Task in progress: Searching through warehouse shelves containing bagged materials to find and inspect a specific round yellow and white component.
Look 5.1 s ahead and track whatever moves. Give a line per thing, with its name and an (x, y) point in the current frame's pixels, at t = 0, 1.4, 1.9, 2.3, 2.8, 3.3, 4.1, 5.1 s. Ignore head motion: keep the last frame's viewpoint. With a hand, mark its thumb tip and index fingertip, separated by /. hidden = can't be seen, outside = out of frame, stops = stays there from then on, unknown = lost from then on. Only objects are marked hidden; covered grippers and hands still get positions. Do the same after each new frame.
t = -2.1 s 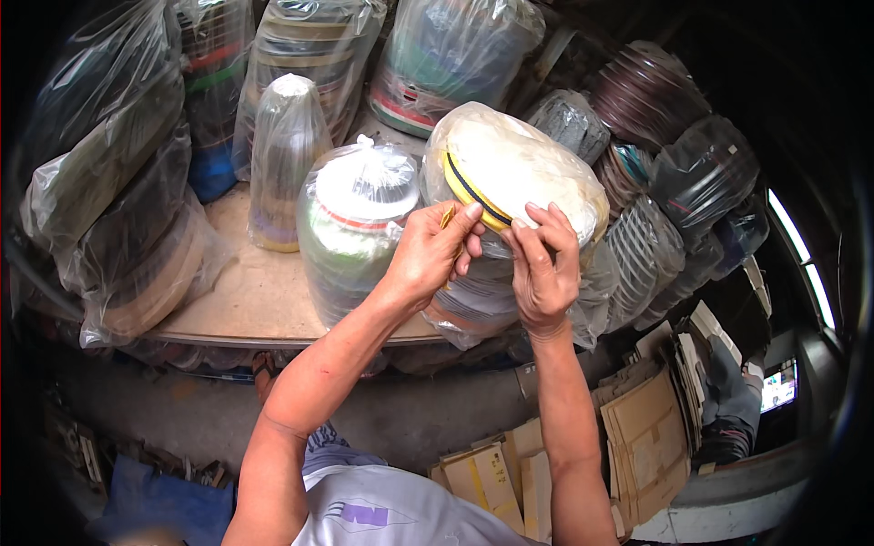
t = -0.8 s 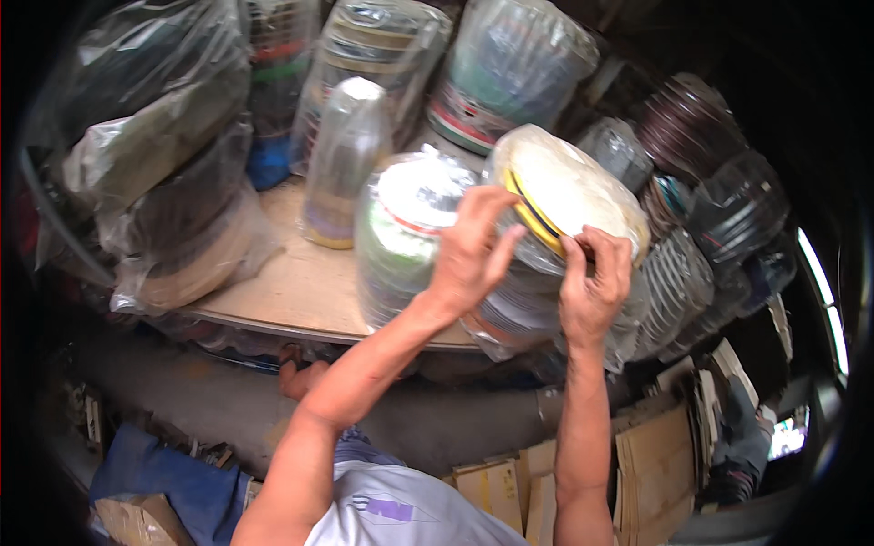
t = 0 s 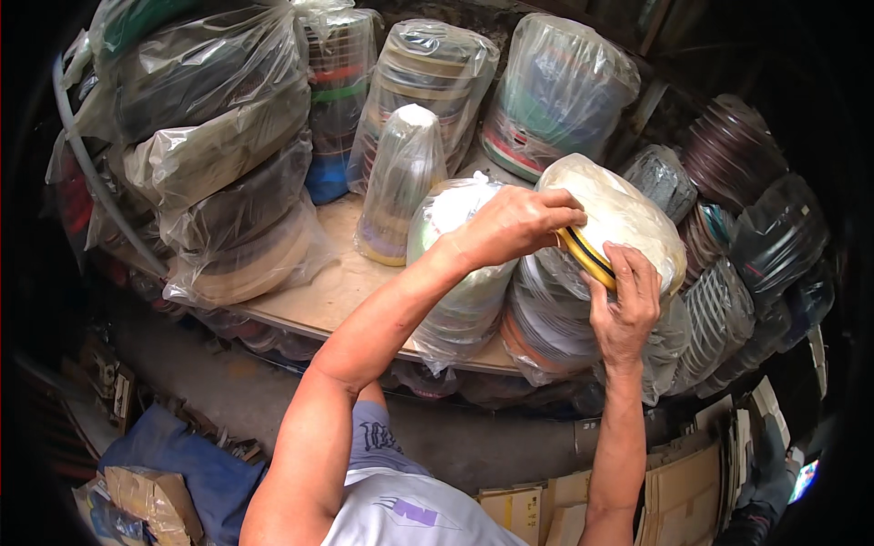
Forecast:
bagged yellow, black and white webbing roll: (612, 222) (623, 232) (619, 233) (610, 227) (598, 223) (592, 213) (596, 202) (590, 167)
left hand: (558, 242)/(583, 218) (547, 217)/(561, 216) (534, 202)/(548, 204) (527, 194)/(541, 195) (507, 182)/(526, 181) (505, 180)/(517, 176) (522, 194)/(525, 171) unknown
right hand: (595, 278)/(612, 249) (591, 255)/(602, 252) (588, 271)/(605, 249) (576, 276)/(598, 242) (569, 267)/(594, 240) (567, 265)/(593, 237) (573, 253)/(589, 236) (519, 185)/(538, 178)

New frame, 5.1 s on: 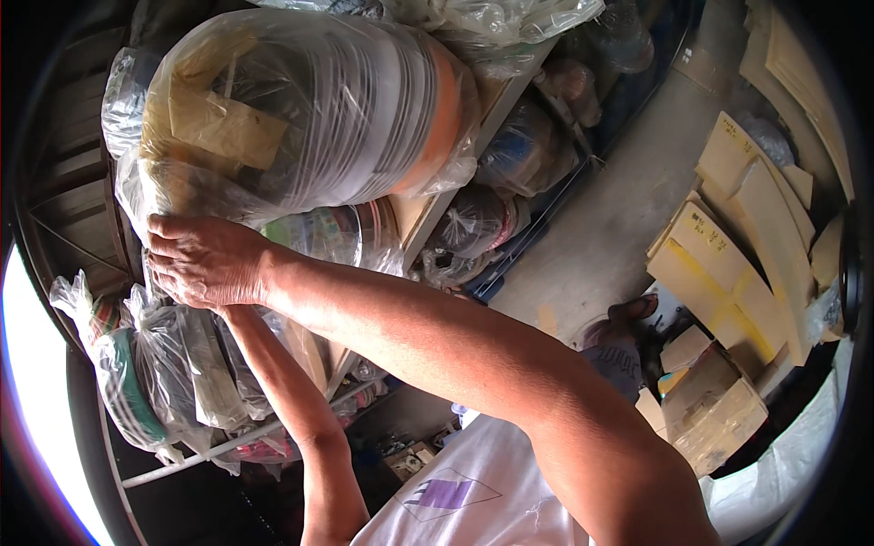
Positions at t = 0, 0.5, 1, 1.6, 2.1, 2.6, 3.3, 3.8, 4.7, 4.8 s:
bagged yellow, black and white webbing roll: (164, 157) (153, 158) (178, 160) (172, 191) (167, 224) (166, 234) (170, 216) (169, 217) (165, 206) (165, 206)
small yellow fabric strip: hidden hidden hidden hidden (301, 282) (395, 204) (413, 210) (384, 205) (223, 259) (222, 260)
right hand: (180, 254)/(172, 235) (188, 231)/(157, 225) (191, 256)/(171, 245) (191, 237)/(172, 235) (198, 219)/(155, 233) (193, 226)/(156, 245) (198, 209)/(160, 229) (204, 214)/(164, 227) (217, 197)/(173, 218) (217, 196)/(173, 217)

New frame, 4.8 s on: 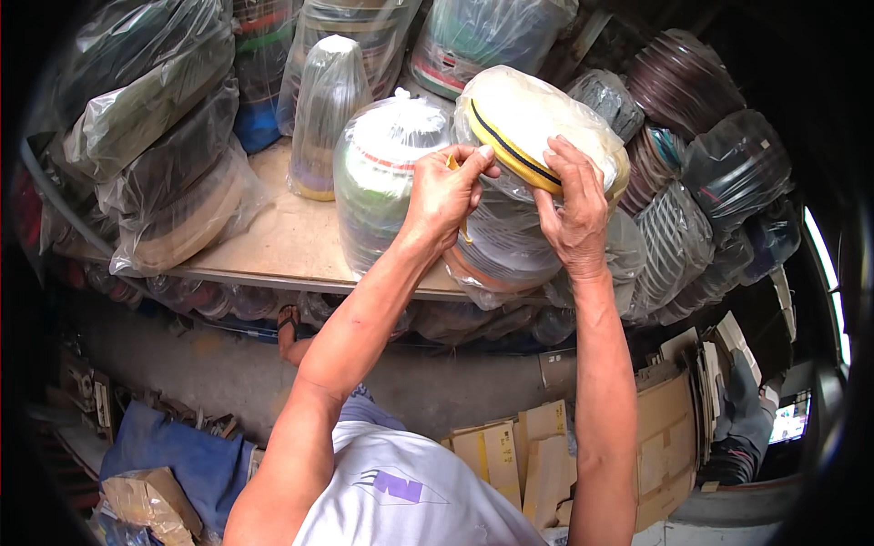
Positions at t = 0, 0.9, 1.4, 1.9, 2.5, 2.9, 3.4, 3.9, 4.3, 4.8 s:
small yellow fabric strip: (451, 162) (477, 222) (504, 236) (501, 237) (505, 197) (507, 175) (509, 144) (524, 102) (450, 105) (448, 107)
left hand: (493, 146)/(495, 164) (502, 158)/(503, 169) (530, 180)/(531, 186) (533, 180)/(534, 188) (456, 143)/(501, 140) (490, 156)/(496, 138) (526, 139)/(530, 133) (540, 117)/(535, 115) (546, 124)/(524, 121) (547, 120)/(518, 126)
right hand: (543, 190)/(550, 158) (553, 188)/(564, 155) (561, 194)/(566, 166) (554, 174)/(562, 170) (559, 158)/(570, 150) (557, 151)/(571, 146) (563, 147)/(564, 142) (557, 152)/(555, 149) (569, 130)/(560, 140) (564, 143)/(559, 151)

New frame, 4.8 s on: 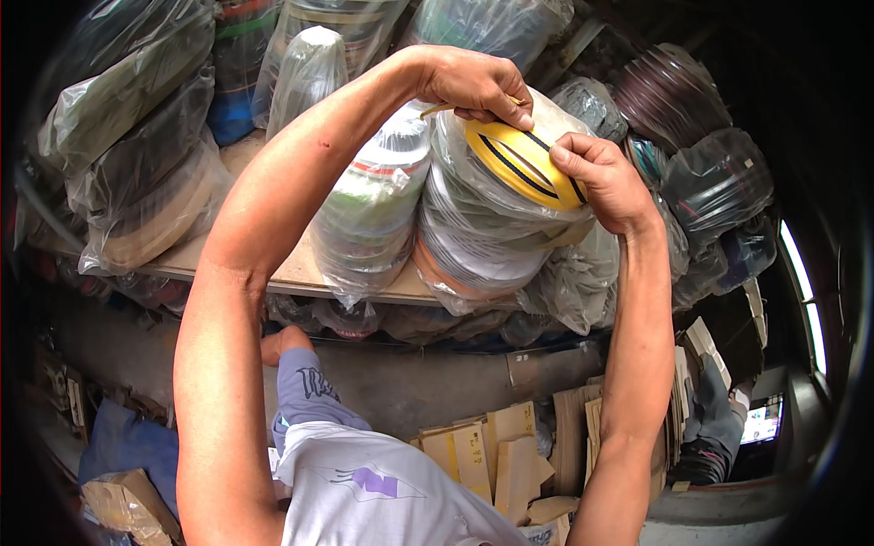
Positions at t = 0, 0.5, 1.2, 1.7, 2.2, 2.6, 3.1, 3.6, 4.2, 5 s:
bagged yellow, black and white webbing roll: (533, 147) (538, 144) (538, 137) (541, 133) (534, 133) (526, 130) (526, 131) (524, 126) (517, 117) (521, 126)
small yellow fabric strip: (437, 109) (445, 142) (455, 187) (486, 160) (499, 185) (508, 205) hidden hidden hidden hidden
left hand: (542, 131)/(509, 135) (543, 144)/(514, 137) (476, 174)/(488, 161) (499, 156)/(508, 148) (480, 148)/(476, 129) (514, 183)/(527, 169) (486, 137)/(488, 117) (474, 156)/(501, 122) (491, 152)/(504, 127) (458, 137)/(461, 104)
right hand: (556, 156)/(549, 164) (565, 133)/(550, 151) (547, 205)/(553, 184) (546, 201)/(556, 180) (544, 197)/(558, 193) (556, 200)/(566, 200) (561, 203)/(566, 200) (540, 205)/(535, 164) (520, 177)/(539, 142) (534, 166)/(547, 143)

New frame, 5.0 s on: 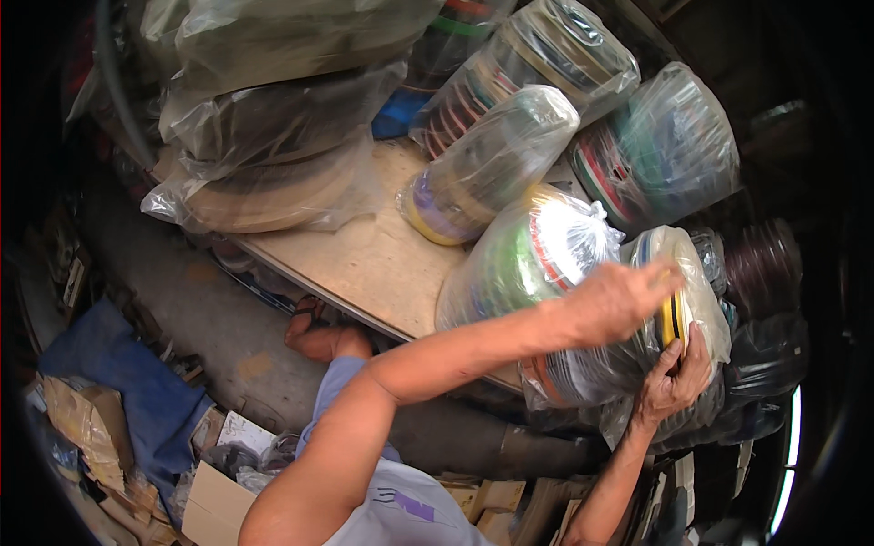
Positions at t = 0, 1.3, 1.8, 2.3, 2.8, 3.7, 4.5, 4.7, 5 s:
narrow clear bag of small tape rolls: (488, 165) (435, 138) (442, 154) (464, 195) (419, 221) (447, 169) (442, 91) stops
knotted clear bag of colorful ribbon rolls: (526, 273) (526, 273) (526, 273) (526, 273) (526, 273) (526, 273) (504, 259) (493, 236) (494, 229)
left hand: (647, 297)/(666, 272) (458, 54)/(469, 35) (446, 78)/(484, 51) (470, 211)/(498, 146) (415, 264)/(414, 205) (493, 100)/(506, 59) (485, 361)/(507, 339) (440, 328)/(460, 308) (421, 296)/(430, 281)

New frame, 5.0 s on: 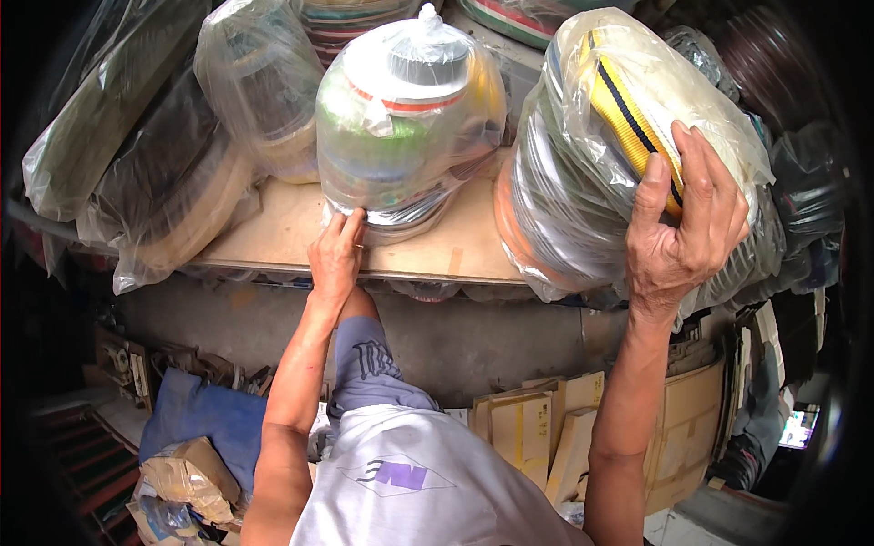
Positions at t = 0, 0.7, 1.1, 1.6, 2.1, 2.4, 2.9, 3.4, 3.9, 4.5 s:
knotted clear bag of colorful ribbon rolls: (407, 126) (406, 128) (405, 124) (402, 135) (412, 147) (410, 166) (402, 199) (402, 202) (347, 162) (353, 172)
bagged yellow, black and white webbing roll: (658, 112) (672, 124) (677, 128) (678, 136) (681, 144) (679, 143) (678, 151) (682, 131) (671, 116) (661, 106)
left hand: (364, 229)/(363, 210) (390, 231)/(357, 210) (362, 218)/(337, 200) (479, 82)/(473, 79) (389, 97)/(395, 95) (329, 125)/(360, 115) (304, 184)/(337, 156) (498, 251)/(502, 230) (468, 198)/(471, 164) (502, 242)/(502, 235)
right hand: (653, 157)/(672, 129) (642, 156)/(665, 129) (644, 154)/(669, 128) (641, 152)/(667, 132) (641, 152)/(665, 127) (640, 152)/(664, 127) (641, 166)/(675, 133) (642, 152)/(669, 132) (656, 167)/(679, 140) (680, 185)/(701, 154)

